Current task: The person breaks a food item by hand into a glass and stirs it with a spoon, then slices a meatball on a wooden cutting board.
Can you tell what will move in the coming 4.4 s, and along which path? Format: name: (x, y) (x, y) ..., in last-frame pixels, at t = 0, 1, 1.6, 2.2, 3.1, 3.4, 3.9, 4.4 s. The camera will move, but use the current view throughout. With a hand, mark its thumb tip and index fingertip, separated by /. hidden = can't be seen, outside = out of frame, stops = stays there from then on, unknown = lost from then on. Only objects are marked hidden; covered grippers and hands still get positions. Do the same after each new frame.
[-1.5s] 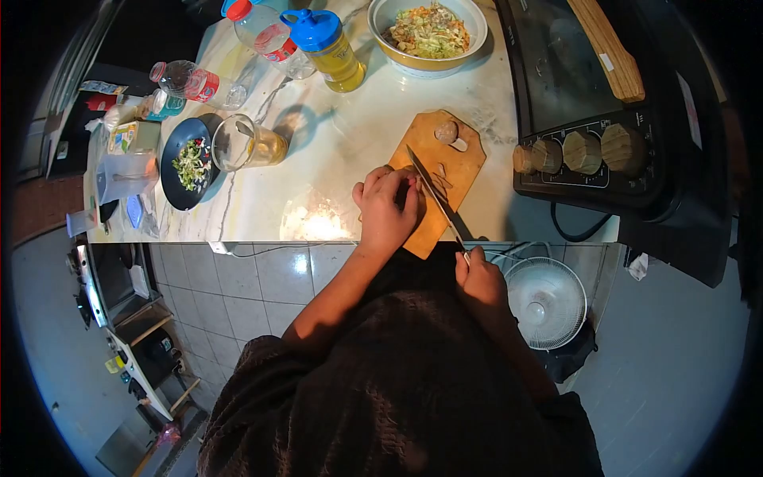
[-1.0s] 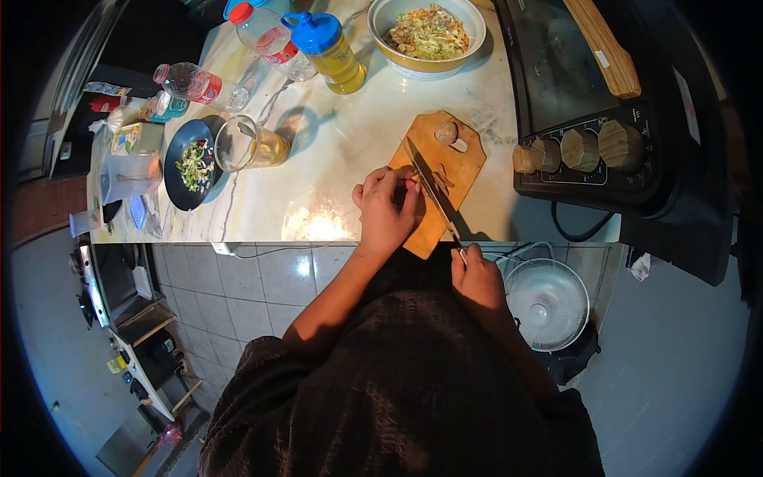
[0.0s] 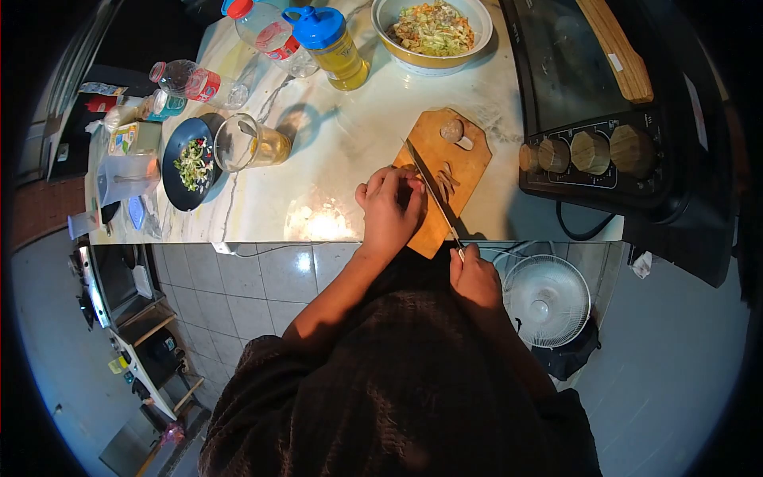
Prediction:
kitchen knife: (435, 197) (454, 200) (456, 205) (460, 197) (473, 189) (470, 185) (460, 189) (457, 187)
meatball slices: (414, 179) (417, 182) (425, 189) (430, 191) (429, 180) stops
left hand: (418, 190)/(411, 177) (414, 190)/(413, 180) (409, 191)/(412, 183) (421, 198)/(422, 181) (426, 173)/(417, 169) (425, 166)/(414, 166) (419, 172)/(411, 169) (418, 167)/(414, 165)
right hand: (451, 252)/(465, 259) (466, 255)/(476, 266) (476, 252)/(488, 262) (484, 243)/(495, 254) (499, 238)/(508, 249) (493, 234)/(501, 245) (486, 238)/(497, 244) (486, 236)/(497, 242)

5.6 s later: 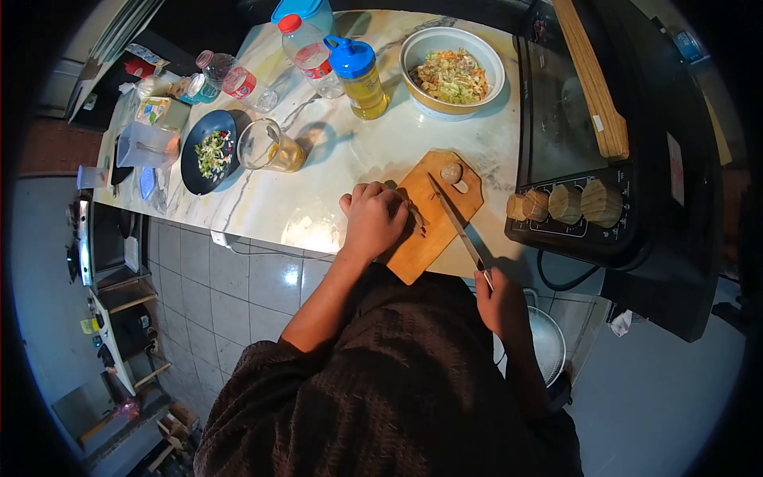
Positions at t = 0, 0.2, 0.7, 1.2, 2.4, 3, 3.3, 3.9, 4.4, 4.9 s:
kitchen knife: (459, 227) (443, 235) (449, 230) (450, 235) (460, 236) (451, 234) (447, 232) (454, 242) (462, 233) (445, 242)
left hand: (402, 208)/(399, 203) (397, 212)/(394, 205) (399, 220)/(404, 211) (405, 221)/(403, 216) (408, 194)/(403, 192) (412, 203)/(409, 194) (412, 203)/(409, 196) (409, 200)/(405, 196) (391, 214)/(391, 207) (386, 220)/(391, 212)
right hand: (480, 274)/(488, 284) (468, 279)/(480, 291) (468, 276)/(478, 287) (470, 278)/(479, 290) (476, 287)/(483, 300) (466, 280)/(477, 292) (461, 278)/(472, 292) (475, 294)/(483, 305) (475, 282)/(484, 295) (464, 289)/(477, 298)

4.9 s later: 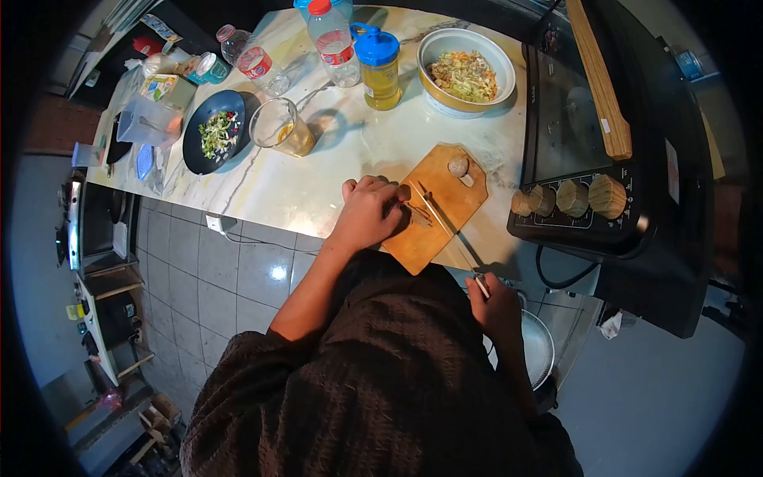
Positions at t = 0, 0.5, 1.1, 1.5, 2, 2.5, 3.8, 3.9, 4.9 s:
kitchen knife: (451, 234) (447, 237) (454, 236) (457, 231) (458, 229) (454, 226) (456, 215) (456, 215) (465, 231)
left hand: (395, 209)/(400, 201) (404, 218)/(411, 205) (411, 224)/(413, 212) (412, 218)/(412, 210) (416, 226)/(419, 216) (412, 204)/(413, 198) (425, 186)/(422, 180) (425, 186)/(422, 179) (418, 186)/(413, 183)
right hand: (468, 281)/(480, 290) (468, 283)/(473, 302) (475, 279)/(474, 303) (475, 276)/(475, 296) (476, 272)/(476, 293) (473, 269)/(473, 288) (472, 259)/(482, 274) (472, 259)/(482, 273) (484, 275)/(492, 289)

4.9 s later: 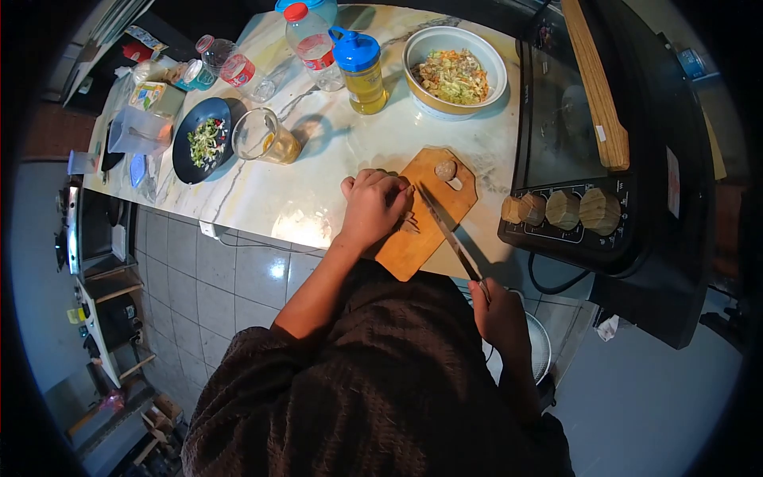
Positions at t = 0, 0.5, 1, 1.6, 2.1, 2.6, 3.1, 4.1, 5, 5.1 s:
kitchen knife: (453, 238) (440, 238) (438, 235) (444, 235) (443, 233) (444, 232) (435, 244) (458, 233) (443, 221) (444, 221)
left hand: (405, 193)/(399, 190) (382, 216)/(383, 209) (382, 224)/(384, 217) (394, 222)/(393, 217) (395, 227)/(395, 215) (400, 224)/(392, 217) (397, 223)/(390, 217) (411, 205)/(402, 203) (410, 195)/(406, 187) (410, 195)/(407, 187)
right hand: (472, 284)/(481, 298) (461, 276)/(472, 292) (460, 279)/(473, 293) (463, 281)/(476, 296) (465, 277)/(475, 293) (464, 276)/(474, 293) (457, 286)/(471, 302) (473, 281)/(476, 299) (459, 272)/(465, 287) (460, 270)/(465, 286)

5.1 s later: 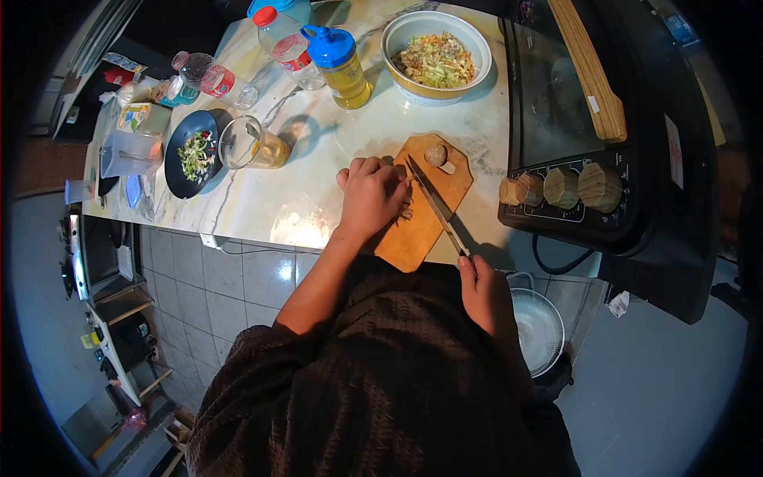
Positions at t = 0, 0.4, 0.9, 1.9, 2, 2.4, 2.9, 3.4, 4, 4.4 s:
kitchen knife: (440, 210) (435, 211) (445, 217) (438, 221) (439, 221) (455, 212) (448, 214) (443, 211) (459, 220) (441, 229)
left hand: (403, 186)/(400, 178) (401, 186)/(397, 180) (386, 193)/(382, 188) (389, 224)/(390, 207) (390, 222)/(391, 208) (407, 198)/(405, 192) (407, 187)/(402, 177) (407, 188)/(402, 178) (390, 194)/(386, 187) (382, 208)/(385, 197)
right hand: (461, 258)/(468, 274) (452, 259)/(462, 271) (468, 270)/(473, 282) (468, 263)/(479, 280) (468, 263)/(480, 280) (482, 258)/(486, 274) (471, 261)/(477, 277) (463, 258)/(471, 272) (483, 269)/(487, 283) (471, 270)/(480, 286)

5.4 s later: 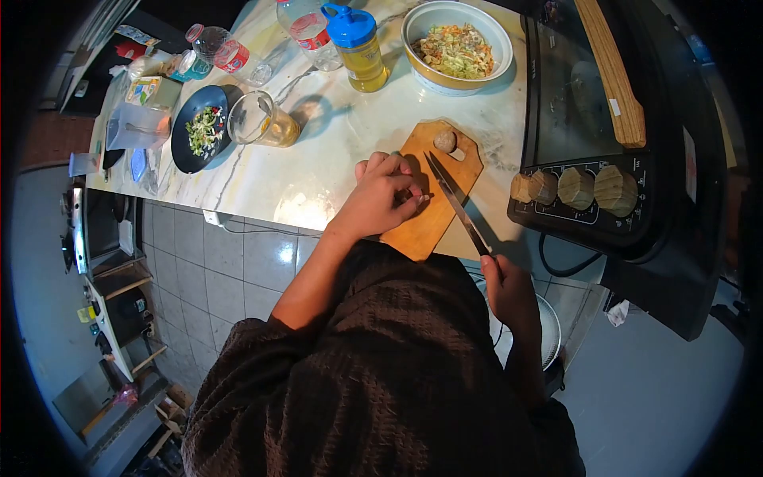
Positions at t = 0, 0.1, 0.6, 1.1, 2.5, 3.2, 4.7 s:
kitchen knife: (461, 211) (464, 210) (468, 204) (458, 206) (446, 224) (453, 221) (469, 214)
meatball slices: (418, 198) (421, 196) (419, 190) (416, 193) (405, 197) (406, 200) (420, 181)
left hand: (414, 201)/(415, 195) (416, 197)/(415, 192) (429, 176)/(419, 164) (422, 180)/(415, 170) (390, 198)/(395, 187) (388, 204)/(399, 198) (433, 173)/(424, 158)
right hand: (487, 259)/(489, 274) (489, 257)/(491, 273) (490, 255)/(494, 275) (481, 253)/(487, 273) (474, 267)/(470, 286) (478, 265)/(473, 285) (486, 263)/(478, 279)

